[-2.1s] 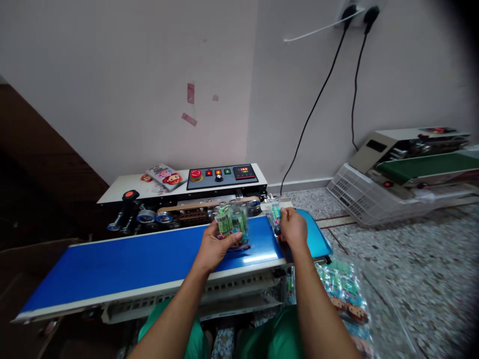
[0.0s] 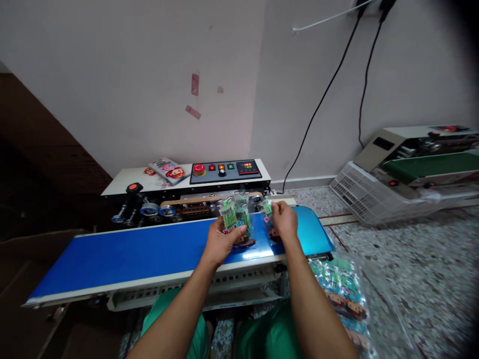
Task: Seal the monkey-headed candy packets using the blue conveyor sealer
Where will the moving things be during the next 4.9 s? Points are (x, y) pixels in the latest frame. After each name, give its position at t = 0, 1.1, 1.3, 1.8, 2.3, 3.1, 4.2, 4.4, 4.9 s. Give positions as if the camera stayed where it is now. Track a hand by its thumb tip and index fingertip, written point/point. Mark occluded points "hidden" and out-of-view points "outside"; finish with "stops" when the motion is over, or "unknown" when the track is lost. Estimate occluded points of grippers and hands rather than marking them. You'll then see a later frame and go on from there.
small bunch of monkey candy packets: (236, 220) (228, 217) (225, 215) (225, 217) (228, 218) (222, 216) (229, 217) stops
monkey-headed candy packet: (270, 220) (147, 241) (147, 241) hidden hidden hidden hidden hidden hidden
monkey-headed candy packet: hidden (272, 202) (272, 205) (281, 214) (276, 220) (196, 234) hidden hidden hidden
monkey-headed candy packet: hidden hidden hidden hidden hidden (245, 214) (258, 223) (238, 226) (174, 236)
left hand: (246, 227)/(240, 219) (240, 220)/(235, 217) (236, 218)/(229, 214) (236, 220)/(228, 214) (239, 222)/(232, 216) (240, 220)/(236, 214) (241, 220)/(236, 217) (247, 224)/(243, 219) (248, 224)/(246, 218)
right hand: (275, 203)/(274, 208) (285, 204)/(282, 215) (288, 205)/(288, 222) (286, 202)/(281, 206) (282, 206)/(283, 210) (256, 212)/(251, 208) (266, 205)/(265, 199) (256, 214)/(254, 197) (258, 215)/(254, 208)

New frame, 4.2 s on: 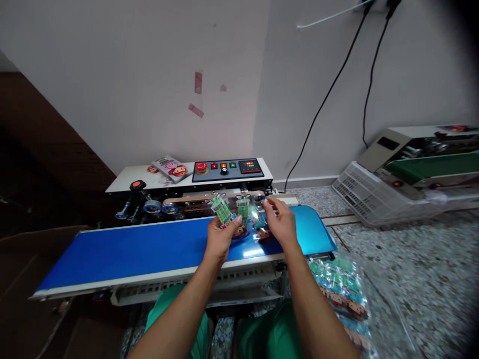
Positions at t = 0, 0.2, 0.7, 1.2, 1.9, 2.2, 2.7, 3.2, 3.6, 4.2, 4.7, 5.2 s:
small bunch of monkey candy packets: (231, 214) (235, 217) (232, 217) (234, 216) (232, 216) (234, 218) (242, 220) (250, 226) (246, 233) (238, 228) (235, 227) (243, 217)
monkey-headed candy packet: (259, 221) (239, 224) (175, 232) (175, 232) hidden hidden hidden hidden hidden hidden hidden hidden
monkey-headed candy packet: hidden hidden (252, 216) (281, 218) (218, 213) (218, 213) (218, 213) hidden hidden hidden hidden hidden
monkey-headed candy packet: hidden hidden hidden hidden (250, 211) (284, 218) (257, 220) (199, 230) (199, 230) (199, 230) hidden hidden
left hand: (242, 218)/(237, 214) (248, 222)/(244, 217) (250, 221)/(247, 215) (247, 220)/(238, 213) (249, 222)/(247, 214) (249, 222)/(243, 215) (256, 227)/(252, 223) (264, 239)/(262, 225) (248, 219)/(251, 221) (235, 212)/(238, 211) (234, 211)/(234, 214) (225, 207)/(234, 200)
right hand: (267, 203)/(266, 197) (258, 211)/(256, 195) (259, 213)/(255, 206) (288, 202)/(285, 204) (263, 207)/(257, 206) (292, 202)/(289, 205) (269, 199)/(266, 196) (260, 212)/(251, 209) (253, 214)/(247, 206) (245, 220)/(240, 223) (243, 221)/(238, 223) (254, 215)/(248, 217)

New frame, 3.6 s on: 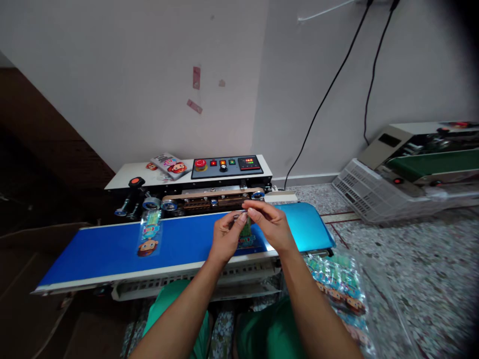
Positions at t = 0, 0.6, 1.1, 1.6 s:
small bunch of monkey candy packets: (245, 229) (237, 224) (234, 223) (242, 214)
left hand: (247, 216)/(250, 218) (234, 209)/(237, 208) (232, 208)/(232, 211) (224, 204)/(233, 197)
right hand: (251, 210)/(246, 203) (244, 217)/(239, 220) (242, 218)/(237, 220) (253, 212)/(248, 214)

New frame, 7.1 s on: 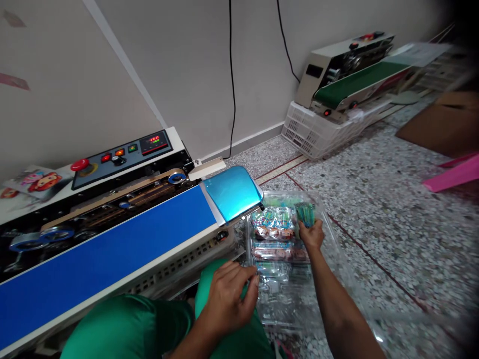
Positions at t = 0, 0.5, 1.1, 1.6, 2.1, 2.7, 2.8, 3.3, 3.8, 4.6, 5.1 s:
thick bunch of monkey candy packets: (305, 218) (311, 218) (229, 189) (221, 192) (220, 191) (198, 204) (178, 209) (108, 229) (106, 223) (107, 230) (111, 234)
monkey-headed candy packet: hidden hidden hidden hidden hidden hidden hidden hidden hidden (192, 196) (122, 231)
left hand: (255, 281)/(260, 273) (271, 263)/(250, 216) (236, 209)/(219, 172) (230, 207)/(216, 177) (228, 209)/(211, 172) (199, 243)/(193, 191) (179, 255)/(176, 200) (123, 249)/(122, 225) (119, 236)/(117, 218) (121, 246)/(121, 228) (125, 247)/(126, 224)
right hand: (300, 222)/(312, 220) (296, 228)/(309, 216) (225, 212)/(227, 190) (219, 211)/(223, 185) (217, 216)/(229, 175) (190, 226)/(197, 195) (169, 238)/(178, 199) (120, 206)/(118, 196) unknown

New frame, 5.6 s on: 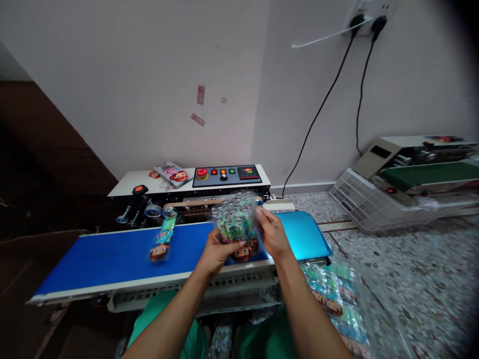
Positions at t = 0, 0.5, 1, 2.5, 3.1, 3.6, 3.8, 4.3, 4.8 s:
thick bunch of monkey candy packets: (238, 226) (240, 228) (227, 221) (232, 227) (237, 225) (236, 226) (230, 225) (233, 226) (239, 227)
monkey-headed candy packet: hidden (270, 204) (273, 222) (117, 246) hidden hidden hidden hidden hidden
monkey-headed candy packet: hidden hidden hidden (259, 226) (191, 238) (191, 238) (191, 238) hidden hidden
monkey-headed candy packet: hidden hidden hidden hidden (253, 218) (271, 210) (281, 225) (259, 229) (259, 229)
left hand: (246, 244)/(241, 226) (247, 242)/(242, 228) (235, 236)/(230, 223) (239, 239)/(234, 225) (244, 239)/(240, 224) (244, 240)/(241, 228) (238, 238)/(234, 227) (239, 238)/(234, 225) (245, 240)/(240, 224)
right hand: (257, 212)/(252, 204) (283, 207)/(277, 206) (282, 213)/(281, 217) (264, 210)/(262, 208) (258, 212)/(259, 208) (283, 205)/(276, 203) (285, 209)/(283, 210) (264, 207)/(261, 203) (263, 212)/(265, 214)

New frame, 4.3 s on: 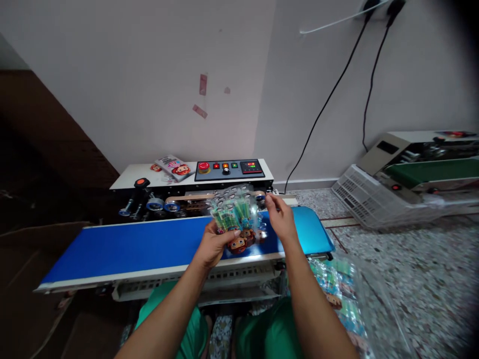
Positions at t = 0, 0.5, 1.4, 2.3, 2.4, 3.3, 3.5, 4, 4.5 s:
monkey-headed candy packet: hidden (260, 211) hidden (133, 236) (133, 236) hidden hidden hidden hidden
monkey-headed candy packet: hidden hidden hidden (280, 210) (283, 214) (214, 226) (197, 229) stops
monkey-headed candy packet: hidden hidden hidden hidden hidden (249, 214) (258, 212) (278, 220) (236, 224)
right hand: (266, 201)/(263, 197) (265, 206)/(267, 208) (261, 204)/(256, 199) (293, 198)/(291, 201) (292, 199)/(291, 203) (258, 207)/(254, 199) (271, 203)/(267, 195) (285, 206)/(283, 207) (256, 205)/(252, 202)

